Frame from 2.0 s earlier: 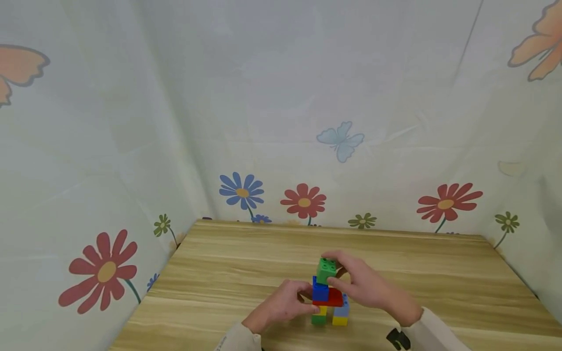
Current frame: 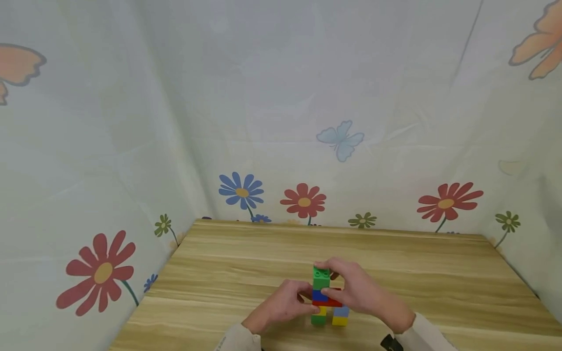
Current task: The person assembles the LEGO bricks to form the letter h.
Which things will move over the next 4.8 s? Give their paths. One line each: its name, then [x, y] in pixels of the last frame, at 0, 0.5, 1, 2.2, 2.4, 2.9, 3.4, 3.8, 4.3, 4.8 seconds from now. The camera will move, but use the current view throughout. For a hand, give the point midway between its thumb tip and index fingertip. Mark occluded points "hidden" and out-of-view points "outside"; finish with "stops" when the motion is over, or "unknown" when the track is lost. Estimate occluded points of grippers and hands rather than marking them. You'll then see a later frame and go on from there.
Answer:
green square LEGO brick: [321, 278] [322, 279] [322, 277] [323, 279] [324, 276] [327, 261] [327, 248] [323, 247] [322, 250] [322, 254]
multicolored LEGO assembly: [328, 304] [328, 304] [328, 304] [331, 307] [332, 305] [334, 297] [334, 289] stops
left hand: [314, 299] [315, 300] [316, 299] [317, 303] [317, 302] [320, 292] [318, 283] stops
right hand: [311, 277] [311, 276] [313, 273] [332, 303] [333, 300] [336, 296] [335, 285] [333, 281] stops

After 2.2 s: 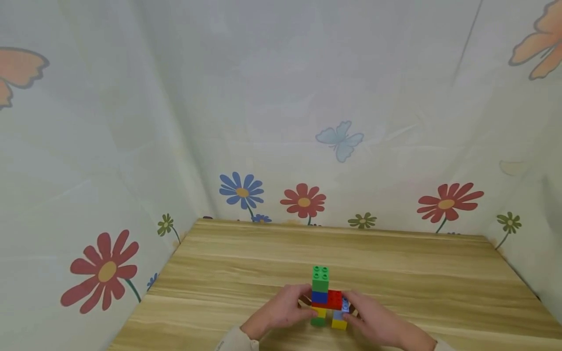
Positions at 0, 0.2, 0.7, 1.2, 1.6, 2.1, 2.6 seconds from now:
green square LEGO brick: [321, 279] [321, 276] [324, 261] [325, 248] [321, 247] [320, 250] [320, 255]
multicolored LEGO assembly: [328, 306] [329, 305] [331, 297] [331, 289] stops
left hand: [314, 302] [315, 301] [317, 292] [317, 283] stops
right hand: [329, 303] [331, 300] [333, 296] [333, 285] [331, 281] stops

